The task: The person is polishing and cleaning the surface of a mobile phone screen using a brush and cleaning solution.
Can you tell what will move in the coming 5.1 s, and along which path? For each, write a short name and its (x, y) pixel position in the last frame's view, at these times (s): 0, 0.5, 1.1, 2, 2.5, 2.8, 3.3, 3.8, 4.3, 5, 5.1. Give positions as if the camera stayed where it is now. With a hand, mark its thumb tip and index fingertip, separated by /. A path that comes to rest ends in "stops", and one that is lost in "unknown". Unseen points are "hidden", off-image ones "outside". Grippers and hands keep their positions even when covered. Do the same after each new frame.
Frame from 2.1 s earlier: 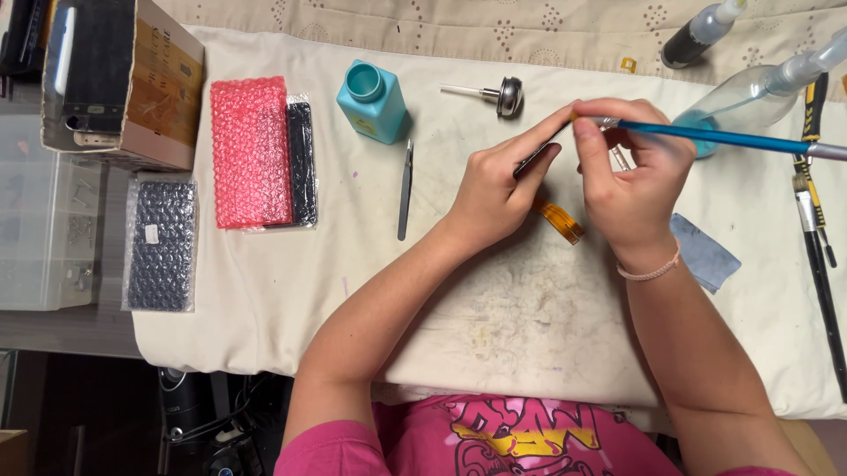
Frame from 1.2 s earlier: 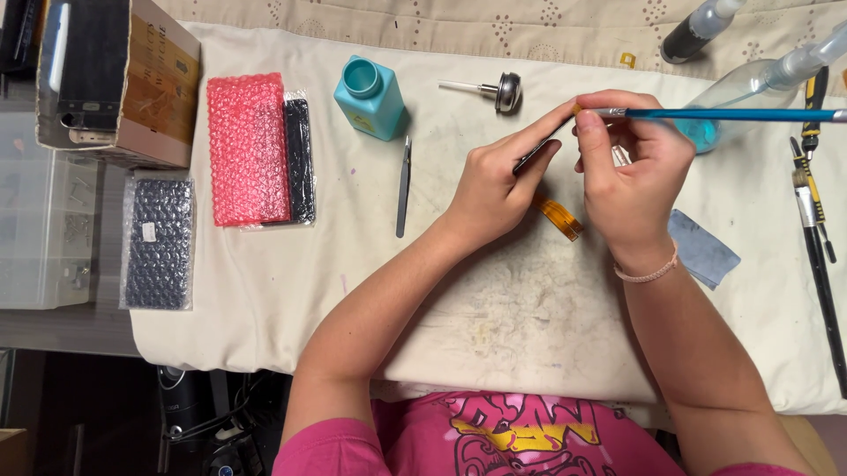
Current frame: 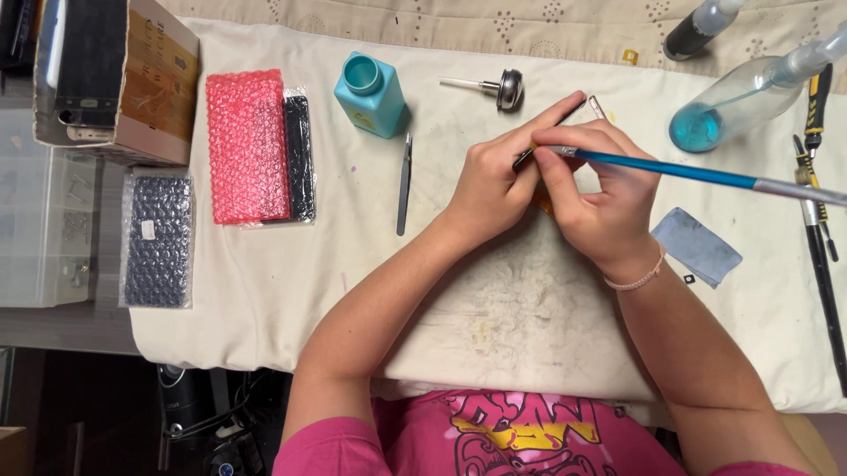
phone screen with orange flex cable: (545, 132) (558, 124) (552, 128) (546, 144) (504, 127) (513, 134) (520, 136) (519, 138) (530, 127) (524, 135) (524, 134)
blue double-ended brush: (696, 173) (674, 193) (646, 224) (749, 123) (759, 110) (687, 106) (695, 74) (662, 80) (566, 154) (501, 234) (499, 229)
left hand: (545, 142)/(576, 100) (556, 147)/(573, 100) (553, 145)/(574, 98) (559, 152)/(583, 109) (474, 144)/(476, 128) (470, 172)/(466, 163) (480, 175)/(502, 143) (488, 171)/(507, 137) (486, 166)/(507, 137) (481, 172)/(505, 136) (482, 174)/(506, 138)
right hand: (532, 147)/(532, 139) (529, 152)/(526, 144) (523, 159)/(518, 153) (614, 103)/(611, 104) (642, 74)/(637, 69) (598, 82)/(591, 72) (597, 86)/(585, 88) (572, 102)/(565, 110) (508, 148)/(505, 143) (465, 185)/(458, 179) (465, 183)/(459, 180)

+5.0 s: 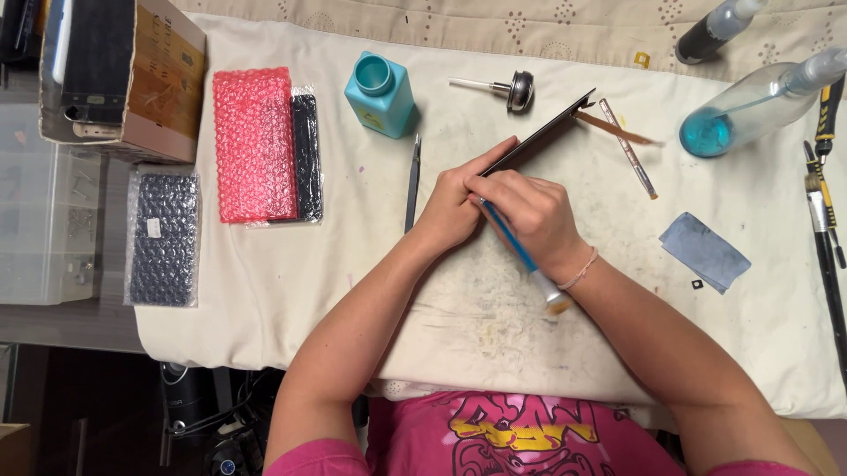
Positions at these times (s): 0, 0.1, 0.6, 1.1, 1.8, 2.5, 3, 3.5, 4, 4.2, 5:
blue double-ended brush: (511, 239) (509, 235) (537, 212) (608, 160) (644, 143) (709, 95) (680, 120) (647, 138) (583, 174) (574, 188) (537, 224)
right hand: (475, 189)/(468, 184) (476, 188)/(469, 184) (487, 177)/(484, 167) (532, 142)/(528, 135) (571, 115)/(563, 108) (602, 90)/(596, 92) (596, 98)/(589, 97) (565, 114)/(562, 110) (520, 152)/(516, 143) (509, 161)/(503, 153) (480, 186)/(477, 174)

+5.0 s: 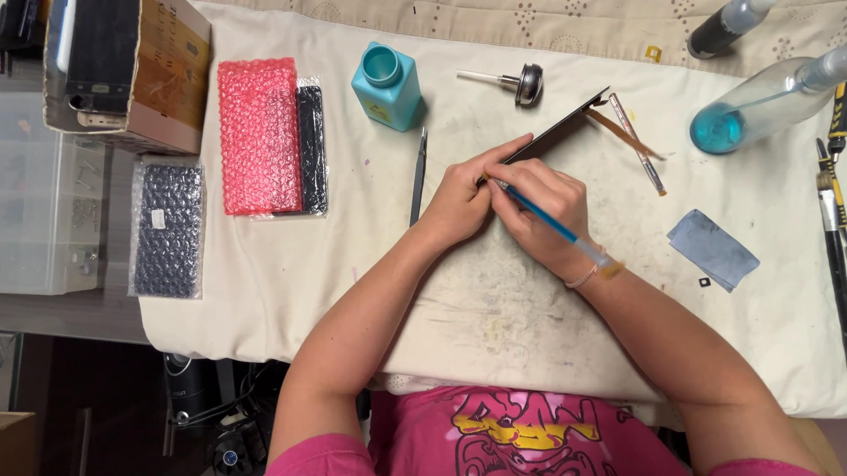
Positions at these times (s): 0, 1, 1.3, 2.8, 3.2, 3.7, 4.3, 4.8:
blue double-ended brush: (545, 218) (675, 131) (697, 121) (613, 158) (546, 218) (550, 218) (606, 178) (709, 114)
right hand: (489, 180)/(485, 167) (590, 106)/(584, 104) (609, 94)/(603, 92) (537, 142)/(535, 137) (489, 181)/(487, 174) (497, 177)/(492, 168) (552, 133)/(545, 122) (612, 95)/(610, 93)

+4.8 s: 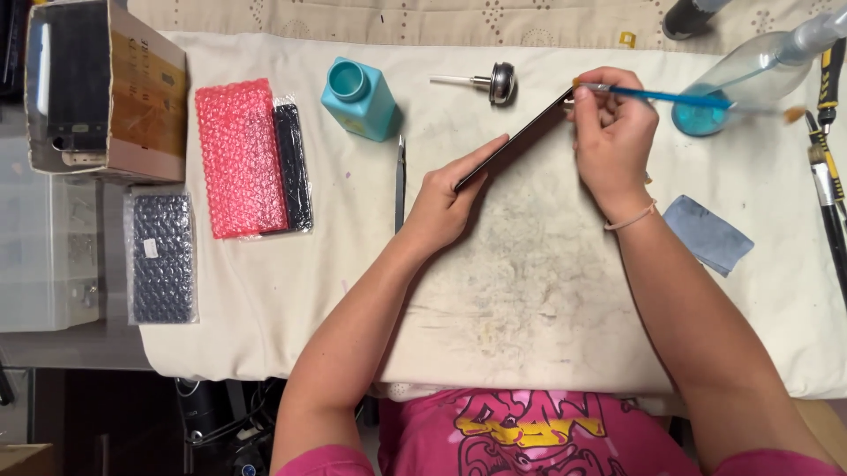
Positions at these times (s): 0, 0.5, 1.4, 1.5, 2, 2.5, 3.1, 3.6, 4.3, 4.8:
phone screen with orange flex cable: (519, 138) (518, 137) (521, 134) (520, 134) (519, 138) (507, 116) (535, 142) (536, 138) (483, 169) (494, 154)
blue double-ended brush: (682, 99) (693, 87) (538, 217) (550, 201) (503, 243) (802, 182) (734, 139) (730, 142) (642, 203) (646, 191)
left hand: (481, 176)/(503, 141) (482, 176)/(505, 140) (483, 174)/(505, 139) (481, 174)/(503, 138) (488, 177)/(491, 120) (475, 171)/(464, 148) (496, 198)/(480, 158) (503, 206)/(478, 172) (479, 197)/(474, 134) (506, 156)/(511, 115)
right hand: (582, 88)/(580, 86) (585, 82)/(582, 83) (475, 179)/(470, 166) (473, 182)/(467, 171) (463, 195)/(452, 191) (696, 147)/(696, 145) (594, 99)/(653, 54) (573, 117)/(614, 91) (522, 160)/(551, 142) (529, 149)/(561, 127)

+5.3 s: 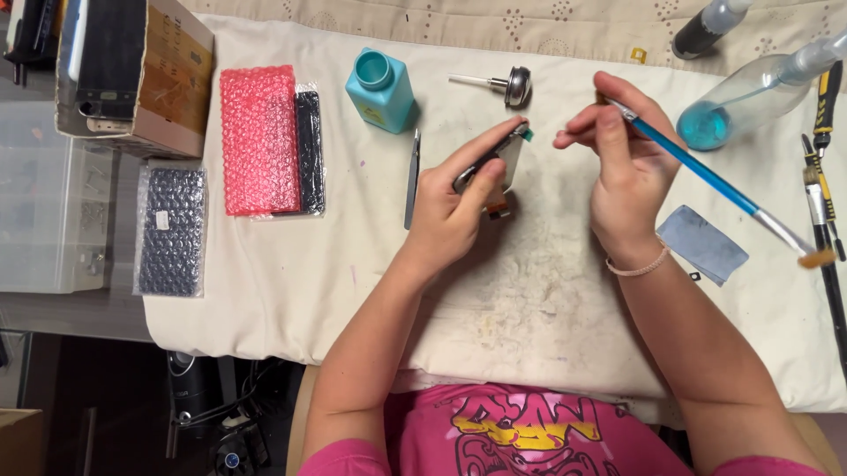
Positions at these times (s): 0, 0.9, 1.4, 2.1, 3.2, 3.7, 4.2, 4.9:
phone screen with orange flex cable: (496, 156) (516, 175) (518, 182) (520, 173) (521, 174) (518, 175) (513, 179) (523, 168)
blue double-ended brush: (705, 173) (709, 137) (689, 179) (603, 283) (713, 150) (711, 137) (674, 200) (610, 271)
left hand: (496, 160)/(514, 122) (527, 175)/(542, 136) stops
right hand: (608, 105)/(600, 78) (562, 137)/(558, 131) (533, 170)/(533, 158) (494, 216)/(485, 208) (562, 140)/(555, 135) (562, 138)/(557, 131) (526, 172)/(525, 163) (503, 200)/(495, 191)

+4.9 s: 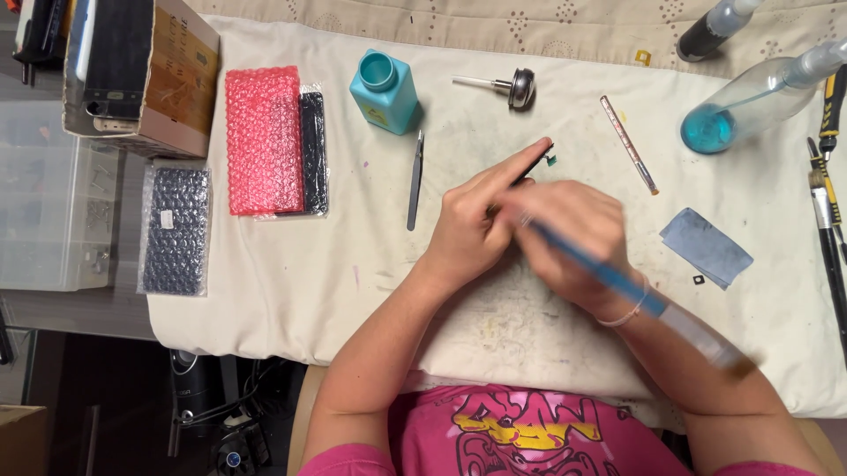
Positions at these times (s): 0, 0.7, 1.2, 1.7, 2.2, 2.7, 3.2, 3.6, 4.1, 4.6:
phone screen with orange flex cable: (525, 173) (518, 185) (523, 184) (519, 185) (526, 178) (523, 180) (526, 178) (520, 186) (521, 186) (512, 189)
blue double-ended brush: (613, 278) (700, 181) (711, 116) (681, 204) (634, 255) (602, 290) (644, 254) (686, 203) (713, 178) (659, 244)
left hand: (526, 183)/(544, 148) (529, 182)/(544, 146) (530, 184)/(546, 148) (527, 184)/(546, 148) (515, 189)/(545, 149) (527, 185)/(545, 148) (520, 185)/(544, 149) (529, 183)/(544, 148) (530, 188)/(545, 151) (508, 200)/(540, 151)
right hand: (505, 206)/(498, 196) (548, 156)/(545, 153) (573, 145)/(565, 139) (540, 170)/(538, 161) (515, 197)/(509, 192) (504, 217)/(488, 206) (521, 196)/(510, 192) (547, 164)/(539, 158) (566, 154)/(560, 148) (528, 192)/(521, 182)

